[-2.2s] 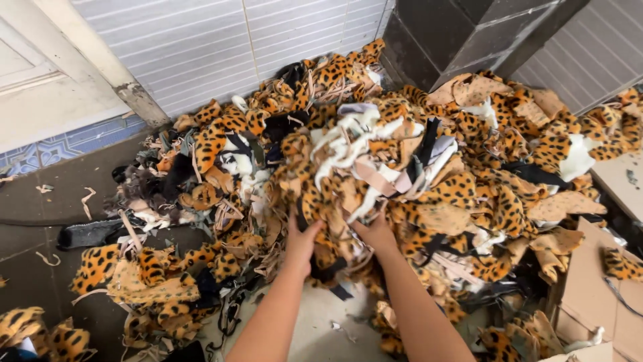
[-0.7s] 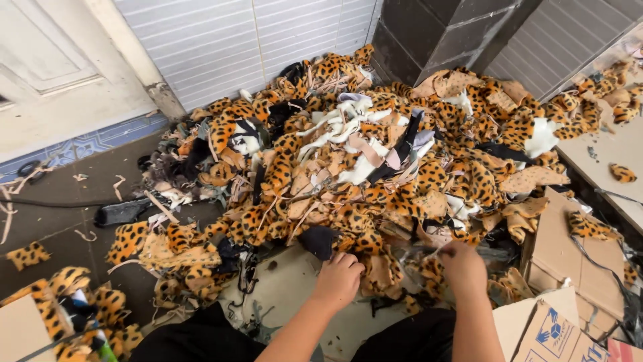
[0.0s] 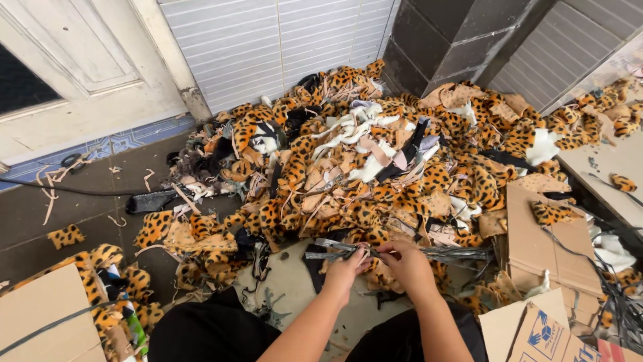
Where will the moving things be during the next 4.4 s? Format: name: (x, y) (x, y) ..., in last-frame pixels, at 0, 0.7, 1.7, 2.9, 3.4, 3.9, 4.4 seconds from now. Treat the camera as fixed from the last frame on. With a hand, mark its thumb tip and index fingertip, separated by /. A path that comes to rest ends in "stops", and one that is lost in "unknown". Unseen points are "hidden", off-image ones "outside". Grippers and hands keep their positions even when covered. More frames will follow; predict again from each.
bundle of black straps: (402, 252) (405, 254) (416, 256) (454, 194) stops
single long black strap: hidden hidden (365, 269) (319, 272) (327, 273) stops
dark navy fabric scrap: (318, 267) (318, 267) (318, 267) (318, 267) (332, 262) (326, 256) (363, 248)
left hand: (362, 249)/(340, 262) (378, 244)/(378, 243) (357, 273)/(345, 282) (205, 262)/(206, 266) (319, 278)/(320, 259) (320, 248)/(326, 232) (289, 226)/(294, 218)
right hand: (383, 256)/(380, 254) (408, 244)/(407, 249) (373, 244)/(368, 249) (389, 279)/(387, 272) (345, 250)/(382, 230) (343, 244)/(367, 228) (379, 236)/(387, 227)

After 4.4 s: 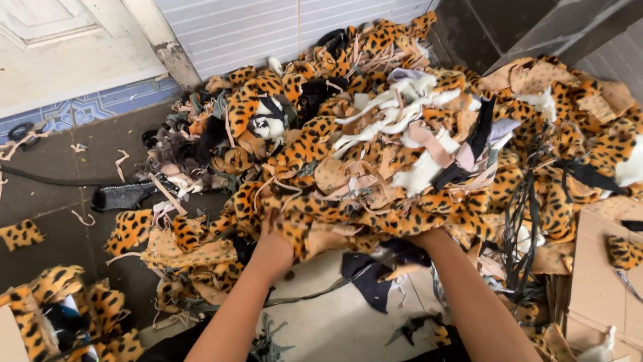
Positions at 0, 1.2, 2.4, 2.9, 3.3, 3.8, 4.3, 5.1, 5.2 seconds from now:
heap of mixed leopard-print fabric scraps: (377, 166) (387, 205) stops
single long black strap: (337, 286) (317, 291) (325, 298) (345, 302) (345, 302) (345, 302) hidden hidden hidden
cardboard piece with blue print: outside outside outside outside outside outside (334, 327) (342, 320) (340, 320)
left hand: (296, 244)/(303, 232) (204, 303)/(203, 301) (262, 314)/(261, 308) outside outside outside outside/(281, 332) (295, 343)/(283, 312) (298, 343)/(289, 311)
right hand: (404, 259)/(415, 249) (397, 354)/(408, 348) (411, 328)/(405, 316) outside outside outside (382, 308)/(383, 293) (391, 312)/(393, 307) (391, 315)/(395, 305)

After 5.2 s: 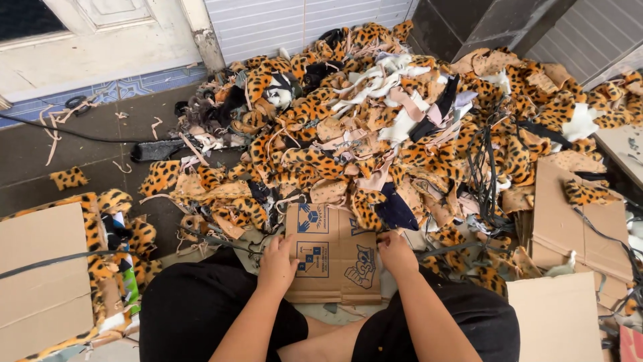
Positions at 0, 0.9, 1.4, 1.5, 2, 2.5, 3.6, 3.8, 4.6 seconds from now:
triangular leopard-print scrap: (328, 191) (328, 191) (328, 191) (329, 191) (328, 229) (318, 239) (327, 245) (325, 241) (313, 226)
dark navy fabric scrap: (396, 209) (396, 209) (430, 204) (426, 199) (419, 209) stops
left hand: (297, 260)/(289, 235) (315, 266)/(331, 229) (331, 218)/(317, 211) (326, 198)/(312, 201) (322, 234)/(318, 220) (307, 248)/(304, 250) (311, 237)/(306, 223) (309, 236)/(308, 229) (292, 228)/(288, 213)
right hand: (378, 246)/(382, 241) (350, 223)/(354, 199) (409, 215)/(407, 210) (405, 214)/(404, 211) (335, 230)/(334, 225) (338, 229)/(330, 223) (334, 240)/(331, 233) (333, 235)/(337, 230) (333, 242)/(336, 236)

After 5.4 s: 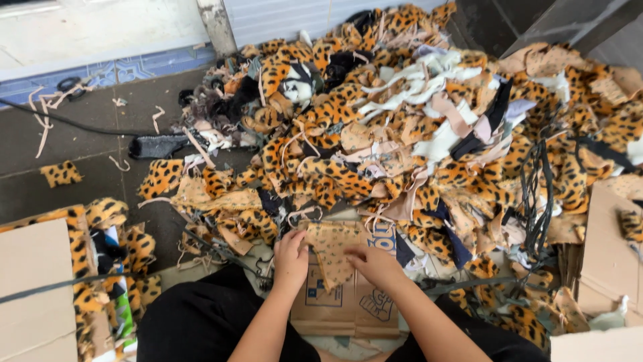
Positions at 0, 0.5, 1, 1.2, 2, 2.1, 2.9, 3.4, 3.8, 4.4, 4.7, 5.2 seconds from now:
long leopard-print scrap: (339, 178) (337, 169) (382, 204) (359, 260) (353, 271) (352, 272) (342, 300) (343, 307) (343, 290) (347, 305) (353, 308) (353, 308)
rounded leopard-print scrap: hidden hidden hidden hidden hidden hidden hidden hidden hidden (359, 140) (359, 140) (388, 148)
left hand: (305, 245)/(306, 233) (317, 212)/(322, 203) (333, 212)/(352, 215) (339, 227)/(345, 220) (347, 259)/(353, 254) (348, 259)/(355, 252) (297, 280)/(301, 277) (294, 293)/(294, 284) (296, 280)/(294, 280) (301, 282)/(300, 284) (339, 269)/(337, 272) (326, 241)/(326, 228)
right hand: (348, 257)/(344, 250) (348, 162)/(350, 160) (380, 197)/(375, 177) (365, 267)/(355, 246) (372, 261)/(360, 250) (358, 274)/(351, 265) (381, 310)/(381, 295) (386, 309)/(389, 302) (388, 294)/(389, 290) (389, 295)/(394, 287) (368, 253)/(364, 250) (417, 159)/(412, 148)

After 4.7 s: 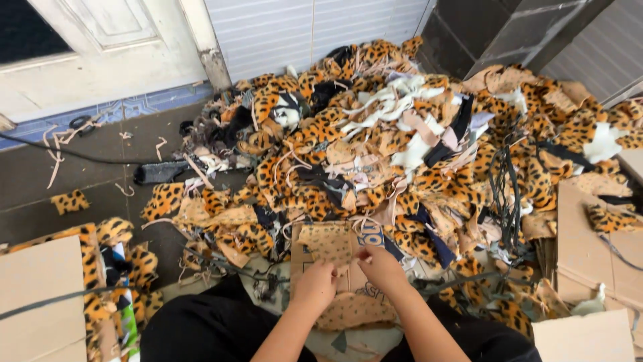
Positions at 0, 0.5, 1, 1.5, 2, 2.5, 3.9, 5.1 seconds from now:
rounded leopard-print scrap: (344, 156) (369, 159) (416, 177) (366, 268) (366, 285) (366, 280) (371, 283) (362, 282)
left hand: (334, 276)/(333, 280) (321, 251)/(321, 239) (369, 234)/(398, 245) (351, 263)/(351, 242) (350, 288)/(336, 266) (339, 285)/(334, 275) (348, 282)/(348, 281) (362, 188)/(362, 188)
right hand: (361, 258)/(357, 257) (395, 167)/(390, 158) (440, 176)/(436, 172) (398, 250)/(396, 238) (393, 276)/(389, 260) (394, 275)/(389, 263) (395, 204)/(388, 198) (370, 154)/(366, 149)

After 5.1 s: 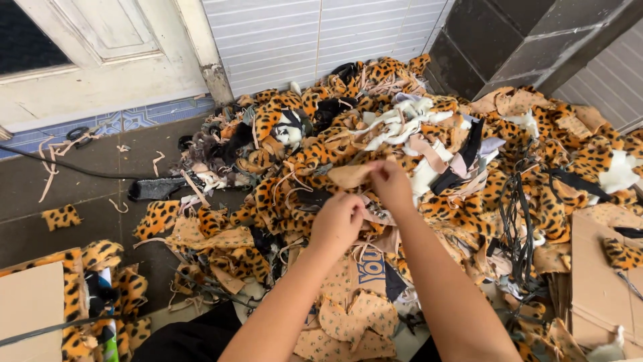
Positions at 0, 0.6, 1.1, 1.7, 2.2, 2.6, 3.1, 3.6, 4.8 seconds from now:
triangular leopard-print scrap: (337, 274) (337, 274) (337, 274) (337, 274) (337, 274) (332, 266) (309, 203) (296, 230) (296, 230)
tan fabric strip: (356, 175) (356, 285) (336, 329) (339, 292) (336, 258) (308, 278) (335, 303) (341, 299) (322, 292)
left hand: (361, 213)/(361, 212) (366, 282)/(356, 276) (308, 324)/(305, 316) (298, 287)/(298, 282) (297, 251)/(297, 249) (304, 266)/(306, 268) (328, 285)/(329, 287) (301, 287)/(301, 283) (297, 273)/(296, 274)
right hand: (371, 176)/(367, 170) (368, 261)/(362, 248) (367, 337)/(368, 322) (375, 296)/(379, 291) (375, 259)/(372, 260) (355, 260)/(353, 268) (348, 233)/(328, 224) (366, 300)/(369, 297) (318, 242)/(309, 235)

